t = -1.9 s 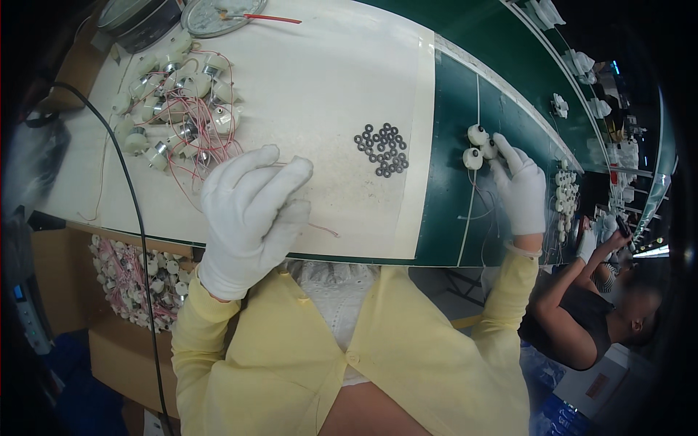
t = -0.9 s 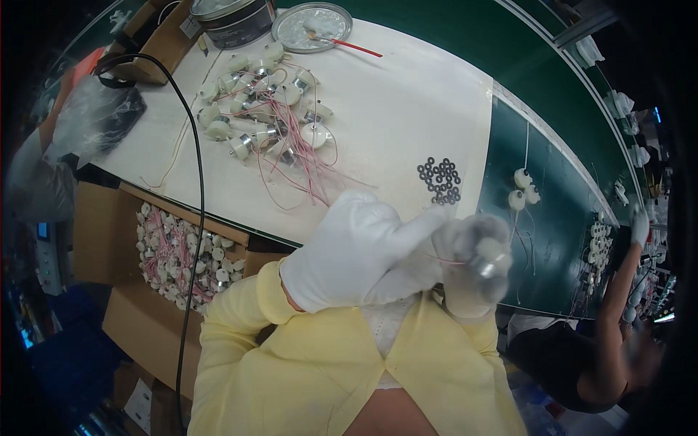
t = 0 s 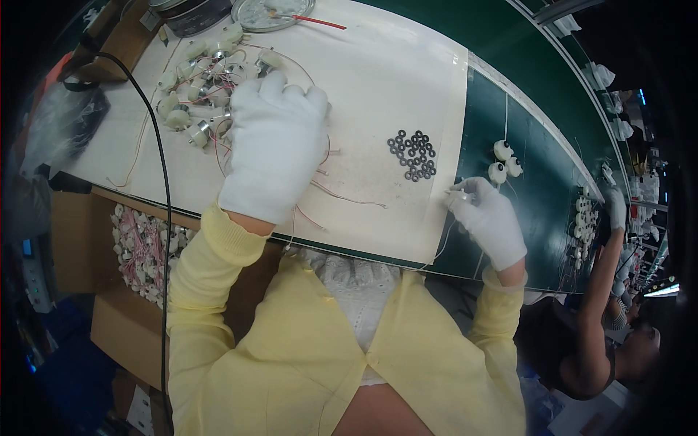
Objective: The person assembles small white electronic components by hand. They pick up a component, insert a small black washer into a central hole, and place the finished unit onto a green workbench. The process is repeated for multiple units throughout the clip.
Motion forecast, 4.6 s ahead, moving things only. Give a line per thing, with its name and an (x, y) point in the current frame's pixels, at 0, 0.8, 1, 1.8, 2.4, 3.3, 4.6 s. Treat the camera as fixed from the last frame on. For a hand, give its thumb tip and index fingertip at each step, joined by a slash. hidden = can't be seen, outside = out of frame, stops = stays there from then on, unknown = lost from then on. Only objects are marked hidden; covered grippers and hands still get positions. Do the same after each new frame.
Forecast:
white motor component with wires: (462, 199) (446, 189) (453, 186) (441, 180) (440, 203) (467, 211) (509, 183)
left hand: (314, 114)/(308, 110) (349, 178)/(349, 147) (363, 189)/(363, 158) (363, 187)/(360, 164) (363, 187)/(361, 162) (356, 182)/(360, 161) (401, 239)/(421, 169)
right hand: (448, 200)/(455, 200) (445, 199)/(457, 189) (451, 196)/(452, 176) (438, 187)/(449, 171) (430, 213)/(444, 199) (451, 216)/(474, 189) (385, 280)/(399, 207)

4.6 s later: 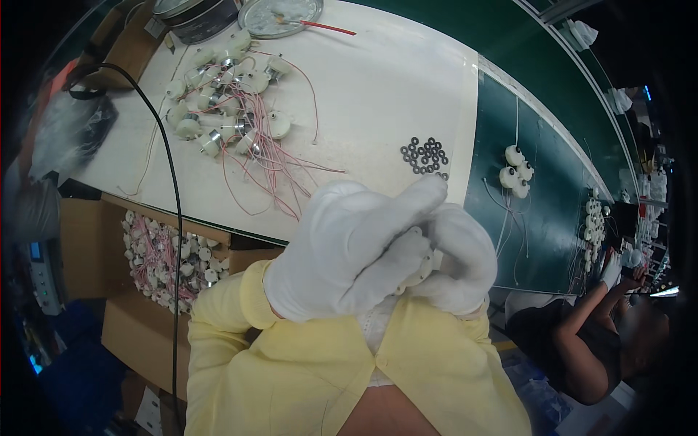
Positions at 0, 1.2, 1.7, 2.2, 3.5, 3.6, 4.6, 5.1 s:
white motor component with wires: (421, 265) (452, 258) (519, 288) (501, 275) (462, 203) (461, 203) (453, 186) (455, 206)
left hand: (416, 251)/(436, 181) (297, 61)/(280, 58) (307, 62)/(291, 60) (344, 143)/(348, 122) (360, 174)/(357, 155) stops
right hand: (399, 287)/(413, 217) (451, 190)/(424, 197) (559, 258)/(512, 230) (508, 265)/(491, 256) (452, 217)/(460, 190) (453, 216)/(460, 190) (459, 196)/(451, 177) (459, 216)/(451, 197)

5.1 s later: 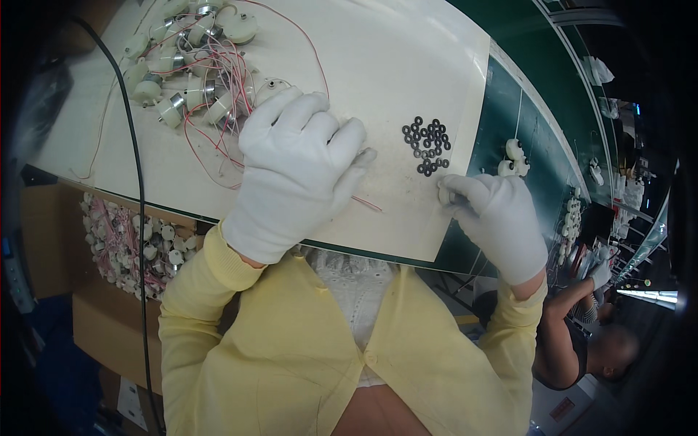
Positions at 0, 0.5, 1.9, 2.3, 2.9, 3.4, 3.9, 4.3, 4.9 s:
white motor component with wires: (449, 194) (457, 190) (504, 188) stops
white motor component with wires: hidden hidden (412, 254) (465, 235) (465, 180) (455, 174) (449, 199) (448, 201) (444, 214)
left hand: (356, 155)/(352, 134) (354, 152)/(358, 131) (419, 257)/(431, 188) (276, 82)/(283, 61) (340, 171)/(352, 151) (354, 201)/(382, 166) (356, 208)/(368, 171) (354, 207)/(369, 170) (343, 207)/(370, 170)
right hand: (452, 205)/(448, 185) (464, 223)/(453, 205) (383, 264)/(420, 202) (465, 249)/(456, 195) (465, 184)/(466, 158) (449, 181)/(458, 154) (439, 205)/(451, 182) (447, 203)/(452, 187) (440, 224)/(466, 198)

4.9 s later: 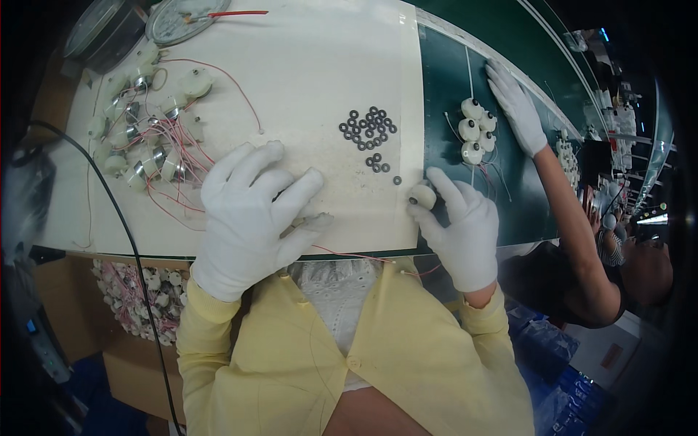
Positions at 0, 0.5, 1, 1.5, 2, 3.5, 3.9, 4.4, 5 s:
white motor component with wires: (422, 197) (489, 172) (486, 161) stops
white motor component with wires: (263, 142) (284, 174) (312, 218) (349, 270) (431, 229) (413, 185) (410, 198) (448, 200) (487, 199)
small black washer: (397, 180) (397, 180) (397, 180) (397, 180) (397, 180) (396, 181) (425, 186) (453, 191) hidden
left hand: (307, 218)/(317, 177) (301, 212)/(314, 175) (291, 222)/(309, 188) (318, 236)/(341, 178) (192, 68)/(181, 52) (293, 176)/(290, 133) (294, 174)/(289, 136) (288, 172)/(286, 135) (284, 169)/(280, 125)
right hand: (417, 209)/(435, 175) (486, 179)/(484, 165) (502, 164)/(523, 149) (320, 283)/(318, 236) (420, 256)/(409, 211) (407, 196)/(416, 175) (402, 208)/(415, 190) (458, 191)/(456, 179) (465, 198)/(481, 180)

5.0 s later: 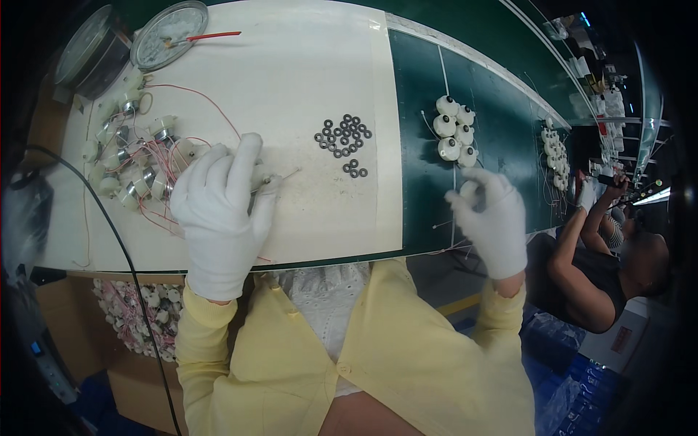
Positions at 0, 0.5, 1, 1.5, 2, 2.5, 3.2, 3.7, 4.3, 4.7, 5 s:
white motor component with wires: (471, 194) (479, 128) stops
white motor component with wires: (260, 178) (256, 181) (258, 188) (320, 250) (513, 295) (387, 191) (484, 269) (400, 181) (389, 166) (375, 166) (381, 194)
left hand: (266, 182)/(258, 140) (265, 184)/(254, 149) (269, 195)/(256, 142) (305, 247)/(292, 170) (254, 196)/(236, 150) (230, 146)/(225, 133) (283, 178)/(269, 139) (282, 177)/(270, 144) stops
right hand: (449, 196)/(464, 176) (479, 140)/(477, 114) (492, 152)/(494, 132) (298, 267)/(269, 211) (483, 341)/(477, 228) (386, 209)/(391, 175) (488, 246)/(479, 243) (401, 178)/(401, 169) (397, 167)/(390, 147) (377, 165)/(379, 148) (383, 199)/(386, 177)

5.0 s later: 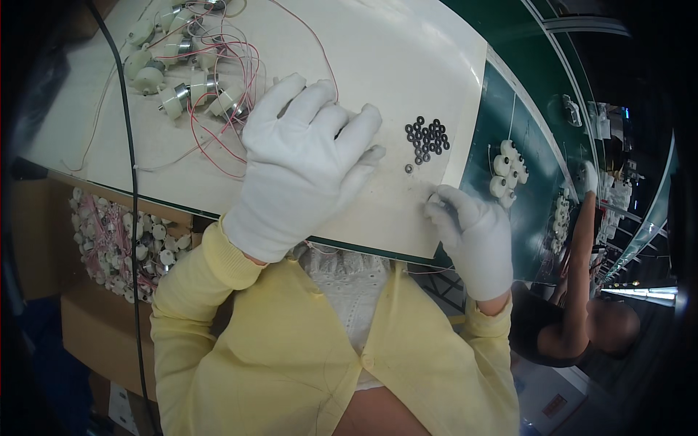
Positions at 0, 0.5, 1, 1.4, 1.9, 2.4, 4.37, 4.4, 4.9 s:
white motor component with wires: (438, 204) (459, 217) (501, 224) (514, 193) (510, 190) (517, 188) stops
white motor component with wires: hidden hidden (342, 151) (342, 149) (343, 151) (348, 154) (434, 180) (432, 180) (427, 201)
left hand: (362, 152)/(370, 116) (356, 152)/(368, 112) (343, 153)/(368, 111) (343, 151)/(368, 111) (344, 150)/(368, 112) (347, 160)/(372, 116) (356, 155)/(356, 138) stops
right hand: (430, 207)/(442, 189) (471, 218)/(472, 206) (474, 219)/(495, 209) (510, 201)/(519, 187) (509, 200)/(506, 191) (537, 229)/(541, 215) (428, 187)/(436, 166) (423, 185)/(433, 165) (405, 197)/(424, 185)

